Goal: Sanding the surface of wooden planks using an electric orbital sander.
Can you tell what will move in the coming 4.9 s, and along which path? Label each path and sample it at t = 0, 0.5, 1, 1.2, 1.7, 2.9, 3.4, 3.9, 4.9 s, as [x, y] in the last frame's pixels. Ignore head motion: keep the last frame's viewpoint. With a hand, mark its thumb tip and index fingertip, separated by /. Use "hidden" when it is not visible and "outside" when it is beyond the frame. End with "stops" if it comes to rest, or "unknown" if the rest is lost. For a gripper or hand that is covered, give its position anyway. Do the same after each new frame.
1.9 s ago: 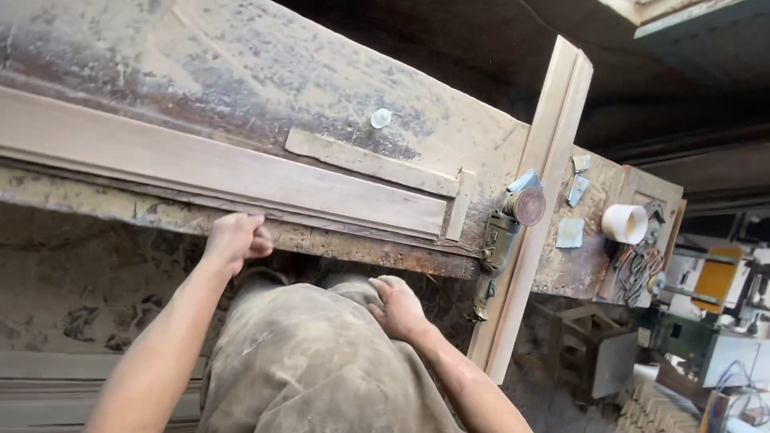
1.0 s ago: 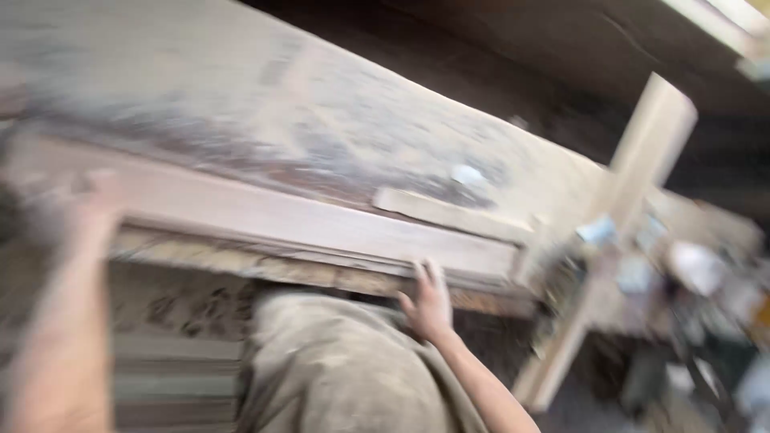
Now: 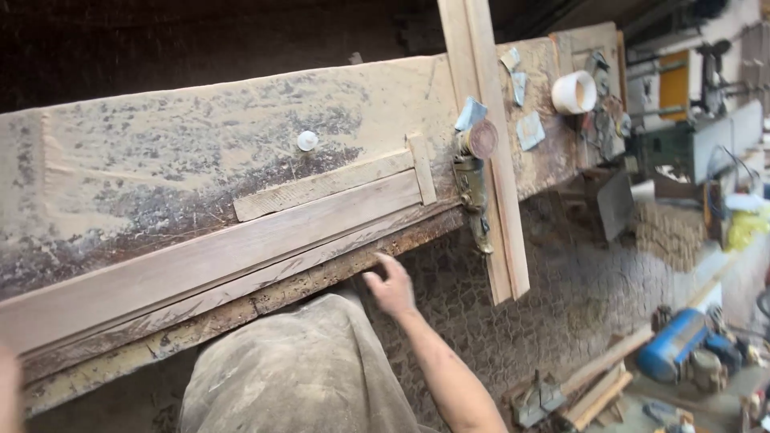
electric sander with yellow pad: [473, 183] [482, 167] [433, 223] [368, 260] [281, 321] [379, 247] [401, 236] [385, 262] [285, 316]
left hand: [14, 302]/[44, 344] [316, 348]/[286, 344] [428, 312]/[402, 292] [383, 346]/[377, 335] [301, 378]/[311, 390] [359, 306]/[354, 324] [370, 299]/[364, 309] [359, 329]/[358, 335] [287, 387]/[298, 400]
right hand: [370, 275]/[377, 253] [457, 183]/[473, 174] [425, 237]/[413, 231] [367, 297]/[331, 278] [275, 346]/[263, 333] [345, 284]/[342, 266] [379, 266]/[368, 255] [367, 297]/[357, 283] [284, 359]/[274, 338]

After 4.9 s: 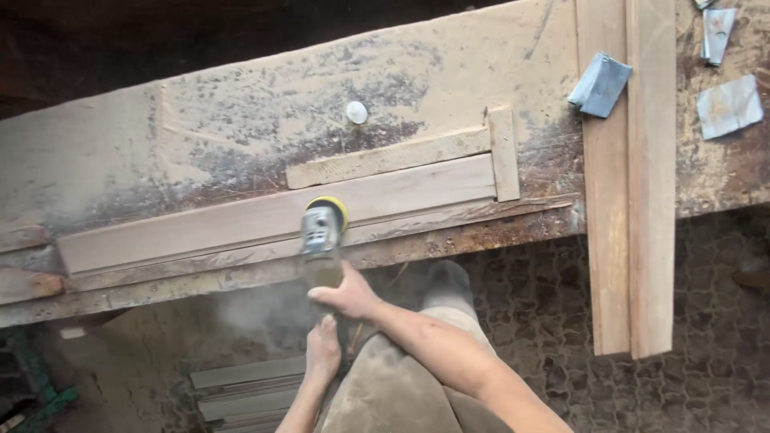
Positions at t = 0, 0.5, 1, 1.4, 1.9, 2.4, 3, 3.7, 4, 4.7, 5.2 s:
electric sander with yellow pad: [322, 259] [382, 248] [452, 234] [314, 250] [225, 283] [420, 237] [357, 223] [141, 286] [137, 285] [331, 243] [430, 222]
left hand: [330, 320]/[343, 335] [373, 308]/[379, 317] [429, 285]/[415, 297] [300, 310]/[308, 318] [234, 334]/[254, 352] [399, 289]/[391, 297] [336, 274]/[344, 286] [153, 320]/[188, 334] [150, 323]/[179, 340] [317, 300]/[322, 315] [380, 279]/[377, 285]
right hand: [319, 296]/[326, 274] [368, 285]/[371, 264] [430, 258]/[434, 245] [296, 286]/[301, 269] [203, 316]/[223, 290] [397, 258]/[399, 244] [349, 242]/[349, 233] [129, 316]/[137, 301] [119, 314]/[139, 294] [308, 275]/[311, 265] [436, 236]/[430, 224]

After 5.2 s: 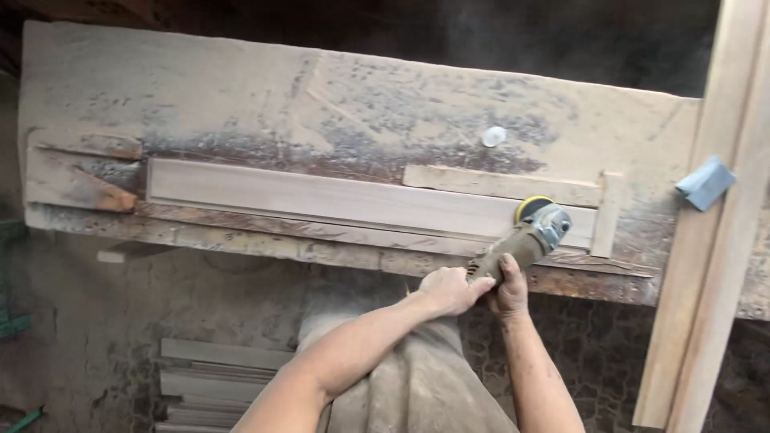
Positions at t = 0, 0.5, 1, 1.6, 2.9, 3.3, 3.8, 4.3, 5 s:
electric sander with yellow pad: [520, 245] [299, 227] [191, 225] [203, 226] [171, 241] [245, 234] [568, 260] [382, 246] [136, 248]
left hand: [489, 281]/[457, 287] [271, 275]/[273, 294] [192, 272]/[208, 294] [202, 274]/[212, 303] [177, 284]/[200, 314] [239, 292]/[247, 312] [540, 294]/[502, 300] [354, 295]/[347, 304] [143, 291]/[174, 311]
right hand: [503, 260]/[495, 248] [287, 254]/[294, 243] [164, 251]/[181, 239] [177, 250]/[195, 237] [152, 267]/[166, 258] [220, 258]/[235, 246] [545, 269]/[541, 259] [368, 271]/[373, 257] [112, 272]/[130, 259]

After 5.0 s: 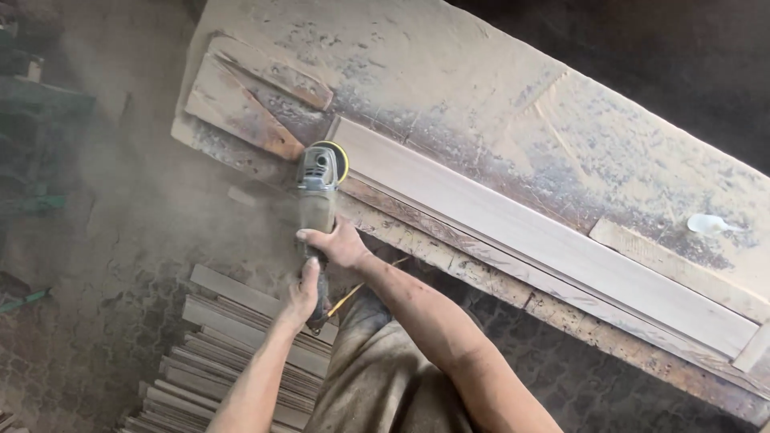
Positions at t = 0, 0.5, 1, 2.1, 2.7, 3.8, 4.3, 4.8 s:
electric sander with yellow pad: [316, 214] [439, 264] [664, 351] [355, 220] [326, 186] outside outside outside
left hand: [316, 262]/[324, 284] [418, 315]/[409, 333] [672, 402]/[609, 383] [353, 273]/[350, 293] [316, 241]/[317, 262] outside [441, 382]/[417, 373] unknown
right hand: [302, 237]/[309, 224] [439, 296]/[440, 277] [628, 349]/[619, 338] [340, 249]/[347, 232] [317, 210]/[321, 199] outside outside outside

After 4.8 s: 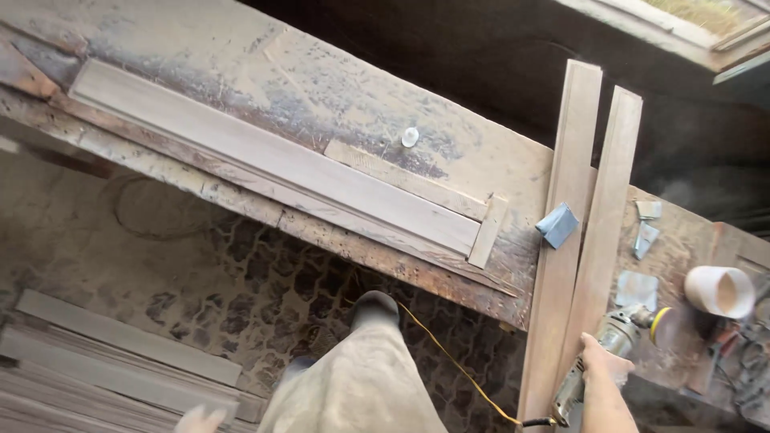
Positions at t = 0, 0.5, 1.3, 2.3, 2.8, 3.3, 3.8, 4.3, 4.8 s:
long grooved wooden plank: [277, 160] [283, 185] [271, 205] outside outside outside outside outside outside
electric sander with yellow pad: [605, 351] [620, 341] [639, 315] hidden hidden hidden hidden hidden hidden
right hand: [588, 336]/[621, 368] [604, 327]/[639, 353] [600, 318]/[629, 315] outside outside outside outside outside outside

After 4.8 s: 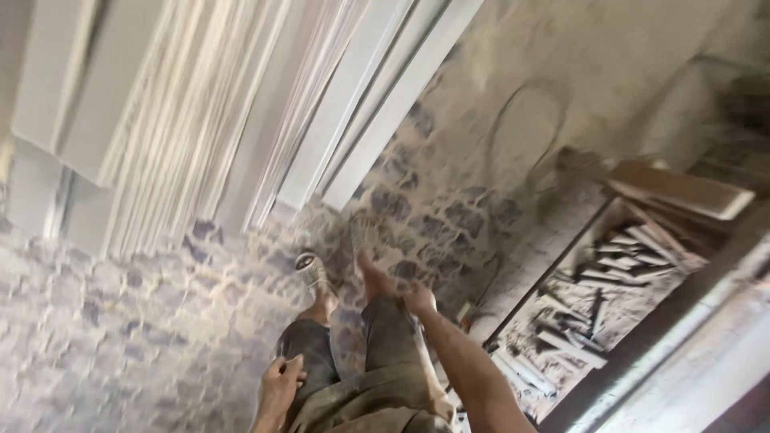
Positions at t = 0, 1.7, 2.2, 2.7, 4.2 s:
right hand: [407, 294]/[412, 284] [628, 263]/[631, 264] unknown

